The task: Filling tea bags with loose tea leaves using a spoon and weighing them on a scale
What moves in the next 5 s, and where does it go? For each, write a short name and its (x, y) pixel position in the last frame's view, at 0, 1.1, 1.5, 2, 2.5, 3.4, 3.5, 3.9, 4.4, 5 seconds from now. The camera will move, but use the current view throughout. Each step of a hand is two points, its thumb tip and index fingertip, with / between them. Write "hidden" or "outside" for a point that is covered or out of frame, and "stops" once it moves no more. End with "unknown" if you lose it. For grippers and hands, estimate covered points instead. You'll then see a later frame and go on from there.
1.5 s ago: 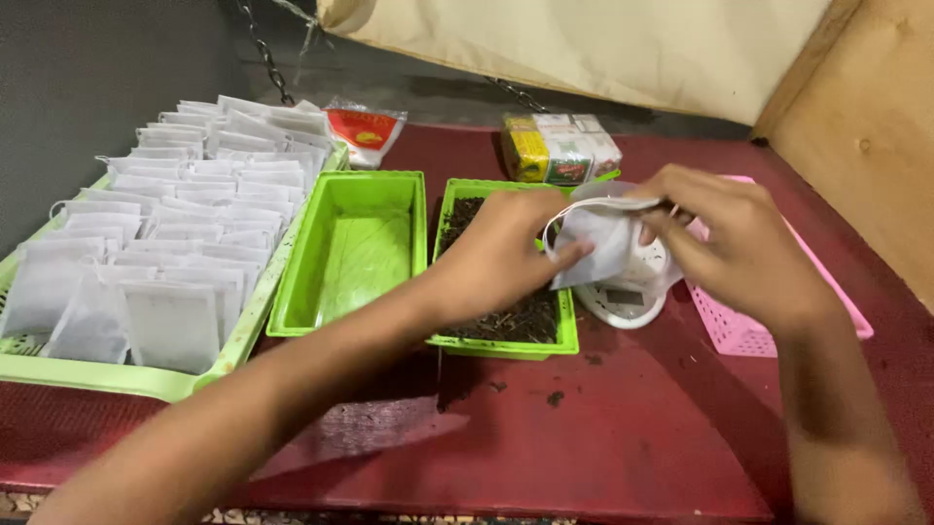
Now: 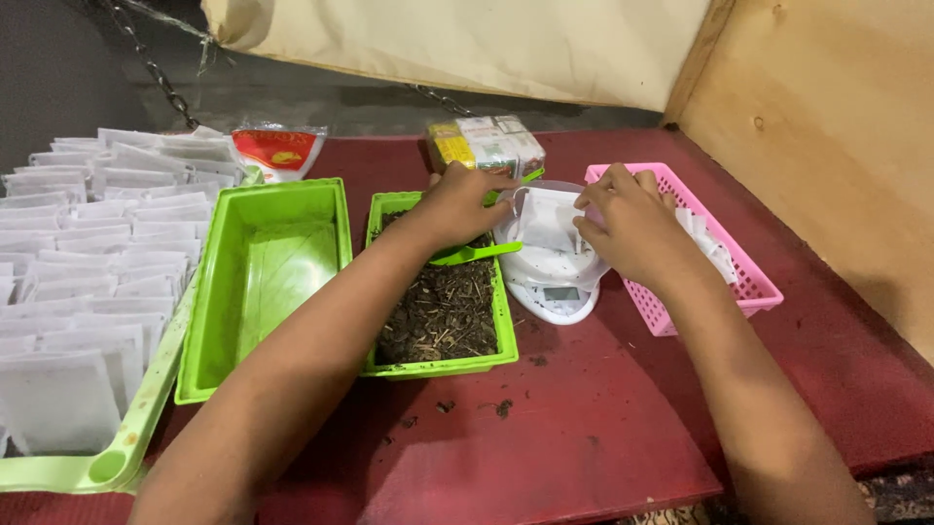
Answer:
left hand: (512, 200)/(523, 187) (499, 226)/(500, 190) (504, 224)/(503, 191) (518, 225)/(508, 195) stops

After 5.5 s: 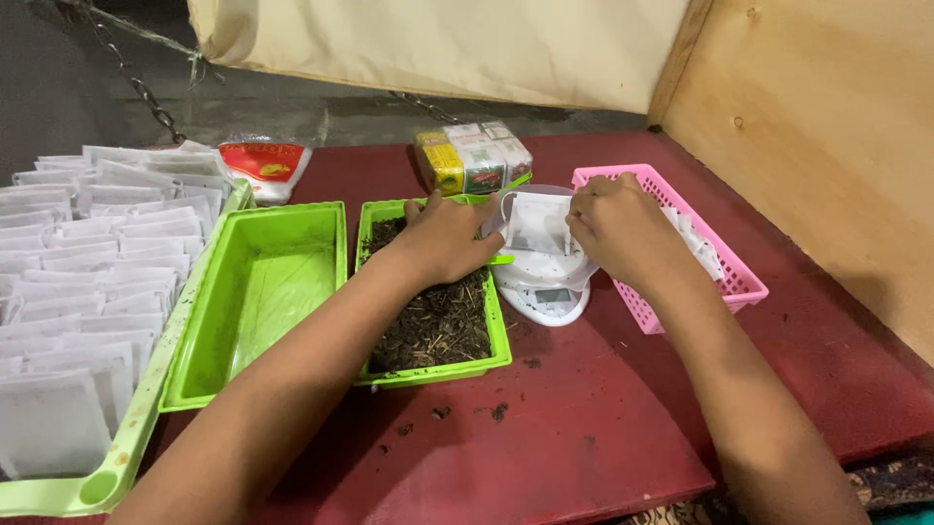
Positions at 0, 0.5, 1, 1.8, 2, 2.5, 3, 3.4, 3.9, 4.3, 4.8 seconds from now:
right hand: (574, 221)/(571, 214) (584, 220)/(586, 211) stops

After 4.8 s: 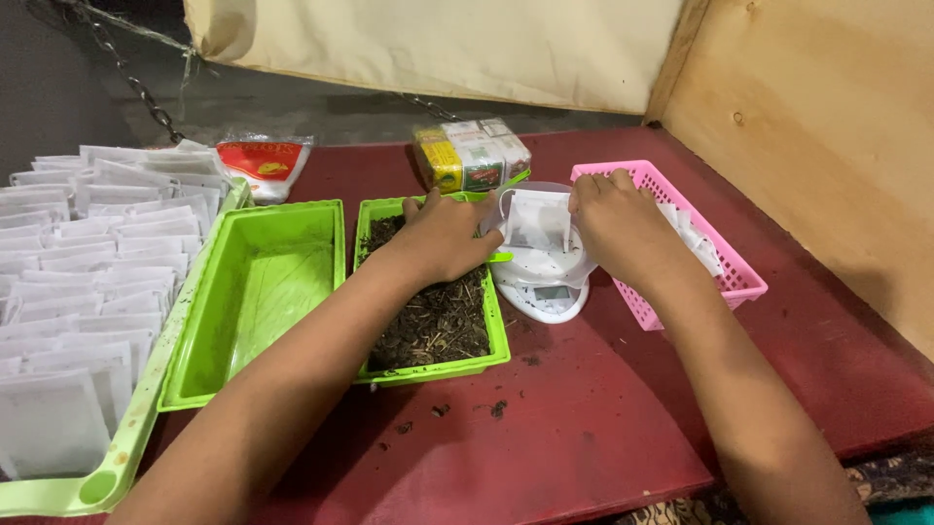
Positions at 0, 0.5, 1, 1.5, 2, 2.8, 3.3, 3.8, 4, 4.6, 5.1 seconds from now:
white drawstring tea bag: (537, 222) (537, 222) (539, 222) (459, 207) (286, 213) (274, 225) (277, 216) stops
white drawstring tea bag: hidden hidden hidden hidden hidden hidden hidden hidden hidden (677, 238) (667, 196)
left hand: (500, 231)/(496, 200) (504, 230)/(505, 214) (520, 209)/(508, 165) (446, 182)/(451, 169) (266, 199)/(269, 188) (229, 203)/(232, 199) (249, 210)/(236, 192) (390, 191)/(391, 171) (570, 231)/(562, 204) (662, 232)/(640, 225) (664, 192)/(652, 190)
right hand: (585, 217)/(585, 208) (571, 231)/(568, 214) (576, 208)/(568, 199) (487, 204)/(490, 175) (297, 211)/(308, 197) (288, 232)/(288, 211) (317, 223)/(309, 176) (628, 178)/(635, 185) (700, 223)/(682, 215) (672, 269)/(675, 241) (706, 182)/(698, 182)

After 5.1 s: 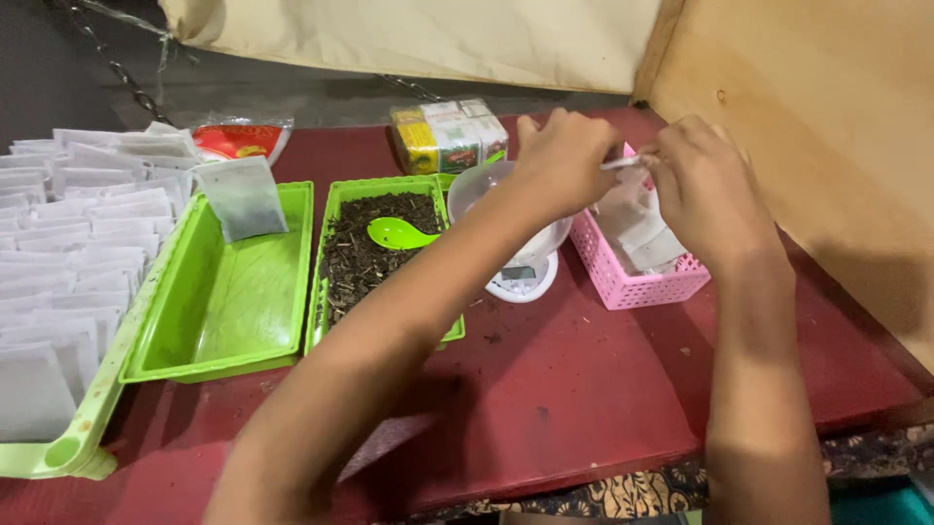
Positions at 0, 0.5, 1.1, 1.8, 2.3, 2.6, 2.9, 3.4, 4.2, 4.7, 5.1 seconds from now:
white drawstring tea bag: (623, 175) (417, 212) (374, 233) (375, 238) (342, 242) (355, 231) (367, 249) (362, 244) (367, 264) stops
left hand: (622, 171)/(612, 169) (431, 184)/(433, 178) (368, 243)/(371, 189) (353, 255)/(367, 224) (345, 247)/(370, 215) (319, 233)/(333, 177) (397, 299)/(356, 171) (350, 274)/(352, 161) (392, 300)/(380, 213) (387, 291)/(376, 228) (392, 284)/(378, 217)
right hand: (658, 160)/(652, 160) (468, 201)/(461, 177) (403, 219)/(389, 229) (403, 236)/(400, 225) (382, 244)/(372, 239) (408, 237)/(390, 230) (403, 256)/(397, 243) (401, 261)/(378, 232) (396, 258)/(384, 249) (387, 247)/(380, 242) (391, 261)/(378, 243)

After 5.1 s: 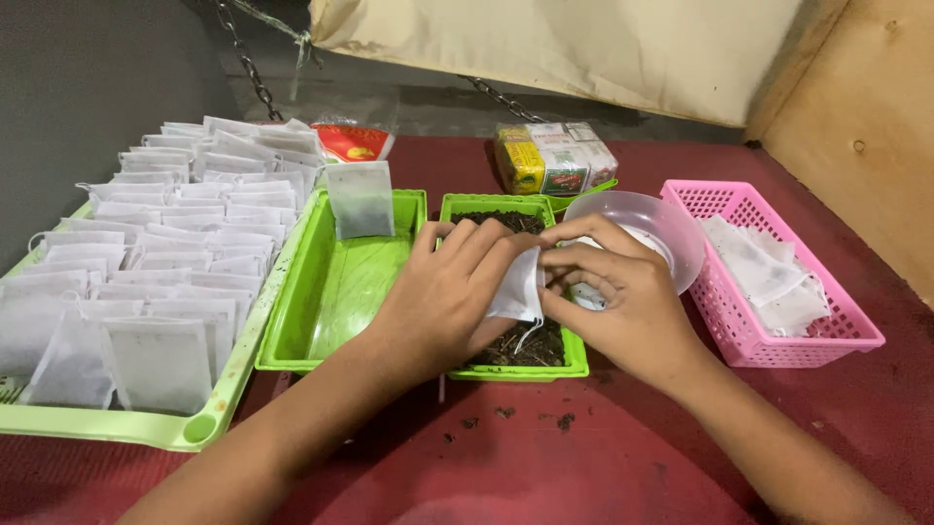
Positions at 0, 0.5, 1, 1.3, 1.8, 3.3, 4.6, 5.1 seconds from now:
white drawstring tea bag: (514, 286) (489, 255) (484, 246) (481, 252) (484, 260) (461, 244) stops
green plastic spoon: (499, 243) (499, 243) (532, 242) (534, 243) (539, 261) (549, 247) (524, 260) (538, 278)
left hand: (531, 310)/(532, 242) (486, 284)/(497, 216) (488, 278)/(485, 218) (478, 285)/(483, 204) (473, 284)/(490, 213) (451, 277)/(459, 195) stops
right hand: (537, 288)/(529, 269) (552, 257)/(563, 229) (567, 246)/(570, 233) (573, 239)/(570, 233) (561, 257)/(566, 257) (571, 237)/(564, 235) (559, 255)/(542, 261) (554, 256)/(544, 263)

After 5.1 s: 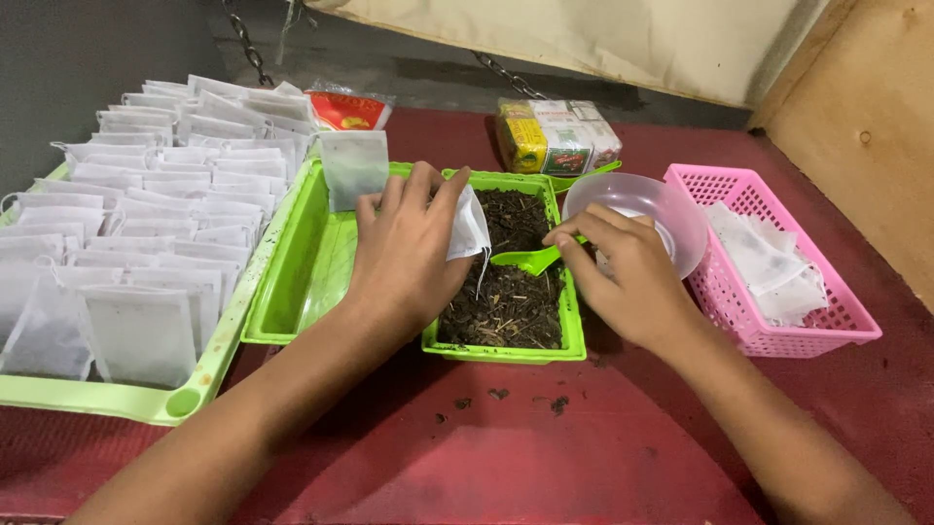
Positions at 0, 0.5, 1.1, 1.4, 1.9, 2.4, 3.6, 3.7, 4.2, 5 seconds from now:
white drawstring tea bag: (466, 225) (467, 226) (474, 232) (475, 233) (476, 238) (486, 247) (480, 227) (486, 241) (499, 250) (527, 220)
green plastic spoon: (540, 258) (547, 244) (560, 233) (558, 241) (566, 234) (537, 242) (561, 212) (555, 236) hidden hidden
left hand: (455, 256)/(465, 175) (455, 258)/(465, 175) (461, 264)/(478, 183) (463, 266)/(480, 184) (467, 271)/(484, 188) (494, 281)/(508, 214) (482, 215)/(515, 211) (493, 228)/(531, 223) (499, 207)/(506, 180) (524, 258)/(527, 211)
right hand: (557, 237)/(546, 243) (578, 231)/(571, 226) (595, 218)/(588, 210) (597, 235)/(584, 225) (606, 215)/(595, 207) (551, 237)/(543, 219) (582, 225)/(599, 225) (575, 246)/(587, 244) (522, 299)/(521, 262) (567, 228)/(581, 231)

